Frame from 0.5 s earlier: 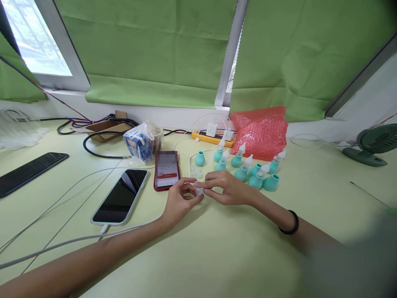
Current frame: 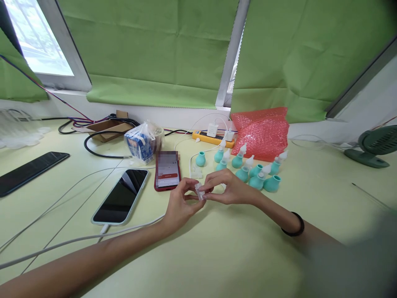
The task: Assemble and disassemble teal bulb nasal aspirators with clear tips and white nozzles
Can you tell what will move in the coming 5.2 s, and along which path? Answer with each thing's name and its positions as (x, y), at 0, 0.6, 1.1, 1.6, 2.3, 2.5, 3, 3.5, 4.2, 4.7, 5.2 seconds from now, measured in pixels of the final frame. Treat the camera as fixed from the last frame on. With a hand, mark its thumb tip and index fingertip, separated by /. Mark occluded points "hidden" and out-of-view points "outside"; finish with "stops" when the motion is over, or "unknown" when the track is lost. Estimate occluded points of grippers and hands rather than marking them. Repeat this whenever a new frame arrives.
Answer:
right hand: (206, 197)/(199, 194) (206, 191)/(200, 190) (204, 191)/(198, 192) (218, 204)/(211, 203) (216, 204)/(209, 207) (214, 195)/(208, 195) (207, 196)/(203, 192) (207, 195)/(203, 192) (209, 192)/(204, 191) (205, 201)/(201, 193) (203, 191)/(200, 195)

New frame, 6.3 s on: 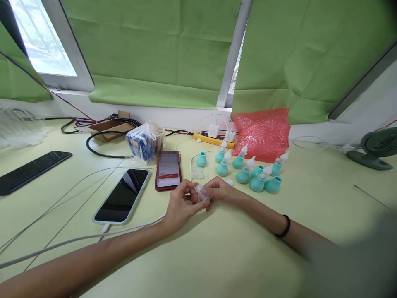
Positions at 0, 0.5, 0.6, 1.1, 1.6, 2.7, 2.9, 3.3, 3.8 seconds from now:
teal rubber bulb: (202, 160) (202, 160) (202, 160) (202, 160) (202, 161) (196, 182) (197, 189) (194, 197) (195, 201)
clear plastic tip tube: (202, 193) (206, 182) (207, 178) (202, 152) (203, 156) (211, 189) (213, 188) (216, 192) (215, 195)
left hand: (210, 201)/(198, 190) (202, 192)/(199, 185) (201, 192)/(201, 183) (201, 197)/(203, 191) (201, 198)/(204, 194) (205, 193)/(195, 176) (208, 196)/(204, 183) (204, 200)/(204, 192) (210, 204)/(206, 197)
right hand: (202, 193)/(202, 203) (202, 184)/(200, 182) (203, 179)/(202, 176) (201, 156)/(199, 150) (200, 160)/(200, 155) (208, 195)/(205, 187) (210, 199)/(207, 190) (217, 200)/(208, 191) (216, 203)/(206, 194)

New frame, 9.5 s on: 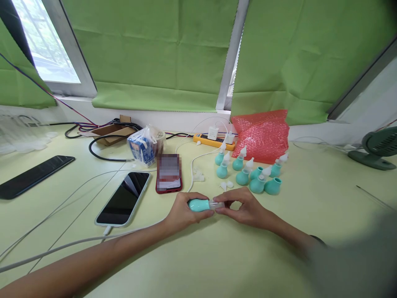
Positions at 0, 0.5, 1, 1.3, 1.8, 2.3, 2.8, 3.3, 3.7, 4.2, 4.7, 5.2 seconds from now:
teal rubber bulb: (198, 205) (201, 211) (201, 213) (200, 209) (198, 205) (194, 203) (198, 208) (197, 207) (196, 206) (211, 155) (209, 169) (210, 169)
clear plastic tip tube: (216, 204) (217, 209) (216, 210) (215, 205) (213, 202) (211, 197) (213, 204) (211, 202) (211, 200) (212, 185) (212, 171) (212, 158)
white nozzle: (230, 184) (230, 184) (230, 184) (229, 184) (229, 185) (221, 193) (221, 201) (217, 199) (219, 196) (219, 143) (216, 149) (214, 153)
left hand: (214, 212)/(209, 204) (214, 217)/(211, 207) (215, 217)/(213, 207) (214, 212)/(213, 203) (212, 207)/(209, 202) (209, 204)/(207, 198) (212, 210)/(210, 202) (211, 209)/(210, 199) (210, 207)/(209, 198) (204, 202)/(201, 181) (201, 201)/(206, 198) (204, 207)/(208, 210)
right hand: (219, 211)/(213, 203) (217, 216)/(218, 208) (215, 214)/(221, 206) (228, 188)/(226, 184) (230, 186)/(226, 184) (222, 197)/(219, 189) (226, 206)/(221, 199) (221, 202)/(219, 198) (220, 201)/(217, 192) (219, 145)/(219, 141) (209, 150)/(211, 144) (194, 181)/(188, 169)

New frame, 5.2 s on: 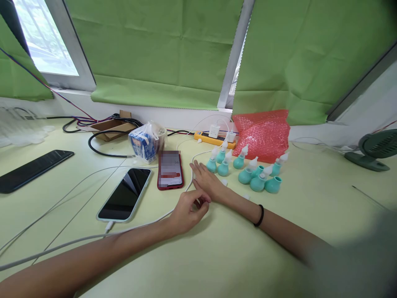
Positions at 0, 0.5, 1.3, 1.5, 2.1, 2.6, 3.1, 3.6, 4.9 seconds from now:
clear plastic tip tube: hidden hidden hidden hidden (210, 194) (206, 200) (209, 203) stops
left hand: (207, 203)/(211, 207) (207, 202)/(211, 205) (206, 207)/(216, 188) (206, 207)/(218, 188) (210, 201)/(212, 185) (202, 204)/(208, 200) (208, 207)/(212, 202) (209, 206)/(212, 201) (211, 205)/(212, 198)
right hand: (195, 178)/(190, 166) (208, 202)/(199, 198) (214, 201)/(208, 196) (214, 211)/(204, 206) (220, 206)/(213, 192) (222, 201)/(217, 196) (217, 190)/(212, 183) (218, 196)/(216, 195) (218, 205)/(214, 203)

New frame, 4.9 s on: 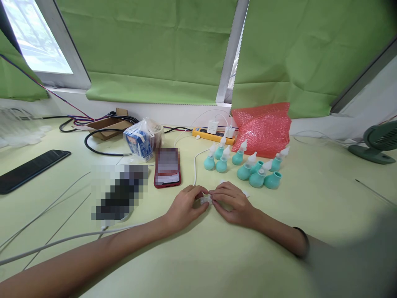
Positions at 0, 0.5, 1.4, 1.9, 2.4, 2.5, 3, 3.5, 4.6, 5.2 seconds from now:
clear plastic tip tube: (205, 199) (205, 200) (208, 201) (206, 200) (206, 200) (207, 200) (211, 202) (209, 205) (200, 186) (213, 203)
teal rubber bulb: (272, 180) (272, 180) (272, 180) (272, 180) (272, 180) (272, 180) (272, 180) hidden (216, 213) (203, 212)
left hand: (207, 203)/(209, 196) (208, 203)/(211, 199) (208, 204)/(210, 202) (208, 204)/(206, 201) (208, 205)/(206, 201) (208, 205)/(208, 199) (207, 206)/(211, 202) (210, 210)/(210, 202) (201, 190)/(203, 182) (212, 211)/(212, 196)
right hand: (215, 202)/(210, 201) (215, 203)/(209, 202) (216, 202)/(211, 199) (216, 203)/(209, 199) (215, 204)/(207, 200) (218, 201)/(209, 194) (230, 181)/(226, 179) (251, 166)/(249, 166) (228, 219)/(227, 210) (212, 209)/(212, 198)

